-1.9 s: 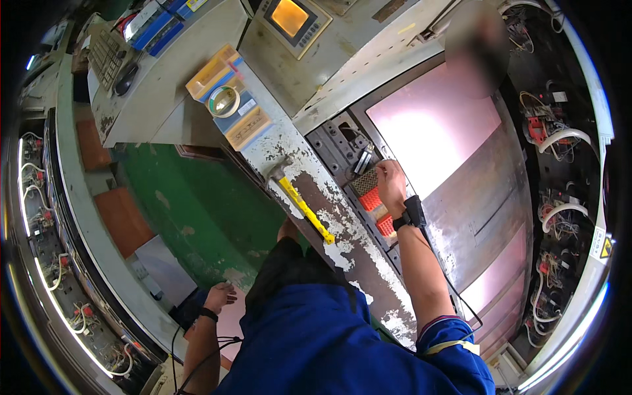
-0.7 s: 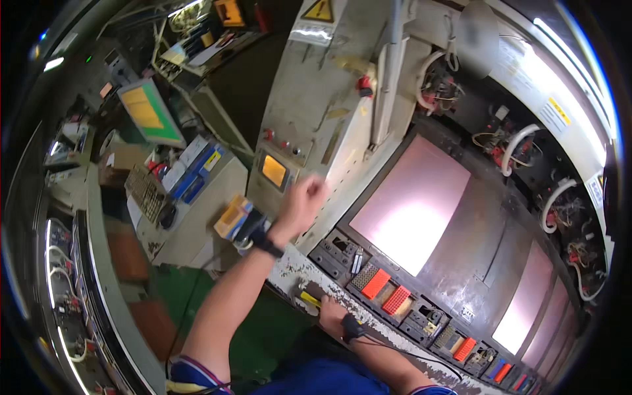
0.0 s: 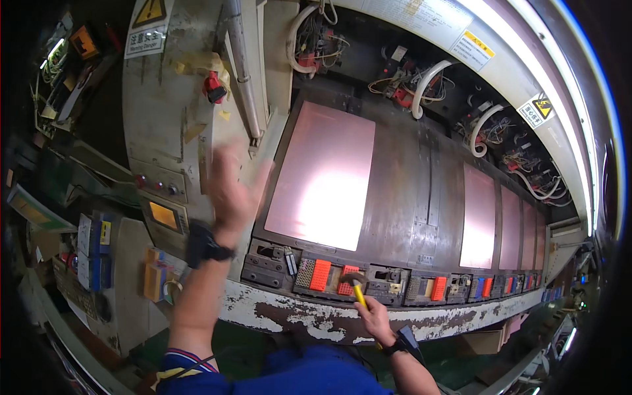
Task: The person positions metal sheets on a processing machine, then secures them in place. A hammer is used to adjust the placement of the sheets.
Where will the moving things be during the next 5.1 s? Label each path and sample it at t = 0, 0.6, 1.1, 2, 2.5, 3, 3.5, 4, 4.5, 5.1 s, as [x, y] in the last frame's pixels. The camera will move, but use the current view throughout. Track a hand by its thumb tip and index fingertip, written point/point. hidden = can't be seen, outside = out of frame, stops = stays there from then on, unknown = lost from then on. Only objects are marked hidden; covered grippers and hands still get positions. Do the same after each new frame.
yellow-handled claw hammer: [361, 301] [340, 251] [335, 259] [348, 235] [359, 122] [355, 115] [400, 190] [487, 291] [494, 278] [486, 281]
left hand: [265, 163]/[243, 143] [303, 229]/[304, 208] [315, 236]/[310, 207] [316, 245]/[305, 210] [344, 159]/[337, 126] [345, 152]/[340, 120] [349, 209]/[346, 189] [408, 226]/[406, 213] [467, 261]/[470, 244] [467, 266]/[470, 247]
right hand: [357, 304]/[358, 304] [342, 257]/[340, 255] [337, 265]/[338, 256] [350, 241]/[349, 239] [357, 121]/[358, 123] [355, 118]/[356, 119] [401, 189]/[395, 192] [485, 292]/[481, 293] [493, 281]/[492, 276] [487, 285]/[486, 282]

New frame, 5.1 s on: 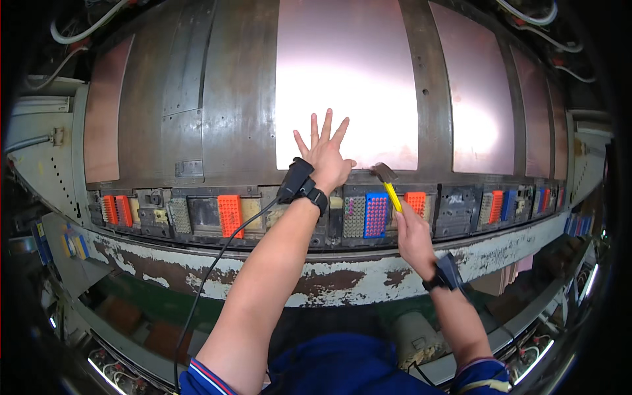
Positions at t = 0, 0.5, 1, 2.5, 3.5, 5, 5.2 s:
yellow-handled claw hammer: [397, 204] [406, 168] outside [506, 193] [516, 108] [485, 29] [485, 31]
left hand: [351, 163]/[345, 121] [352, 168]/[334, 116] [363, 34]/outside [475, 156]/[476, 129] [480, 159]/[475, 112] [470, 58]/[458, 25] [470, 54]/[459, 22]
right hand: [399, 214]/[399, 205] [410, 170]/[405, 163] outside [510, 197]/[508, 190] [520, 113]/[514, 113] [488, 30]/[485, 32] [489, 34]/[486, 36]

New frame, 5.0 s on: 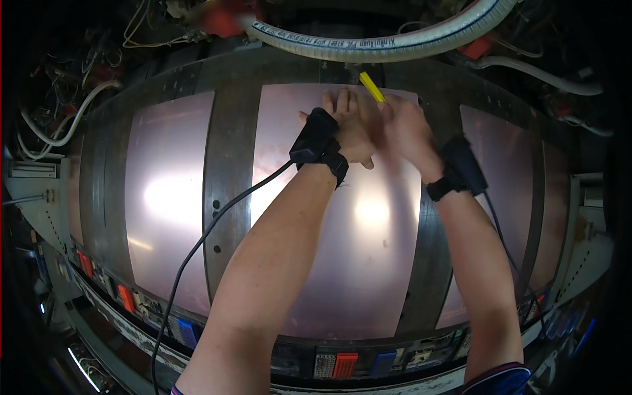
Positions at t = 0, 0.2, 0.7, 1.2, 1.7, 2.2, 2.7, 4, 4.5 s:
yellow-handled claw hammer: [381, 101] [379, 105] [484, 337] [491, 341] [488, 334] [529, 265] [519, 137] [550, 306] [544, 304]
left hand: [365, 157]/[351, 99] [364, 150]/[347, 96] [397, 270]/[396, 243] [470, 301]/[479, 273] [471, 303]/[479, 273] [478, 293]/[483, 248] [499, 178]/[494, 128] [526, 287]/[538, 270] [534, 273]/[543, 250]
right hand: [383, 103]/[385, 106] [383, 111]/[385, 115] [485, 339]/[478, 335] [489, 349]/[490, 340] [487, 342]/[489, 333] [531, 272]/[526, 265] [522, 136]/[517, 135] [550, 308]/[548, 303] [543, 310]/[545, 303]

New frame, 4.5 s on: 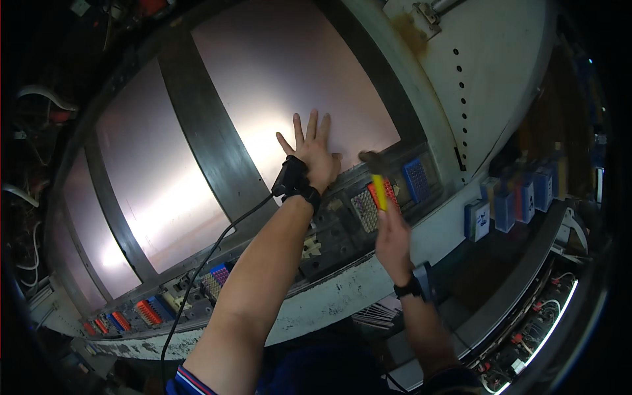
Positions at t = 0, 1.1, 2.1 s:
yellow-handled claw hammer: [382, 200] [387, 195] outside
left hand: [337, 157]/[325, 117] [350, 164]/[319, 116] [281, 40]/[266, 13]
right hand: [384, 212]/[387, 197] [385, 207]/[385, 195] outside

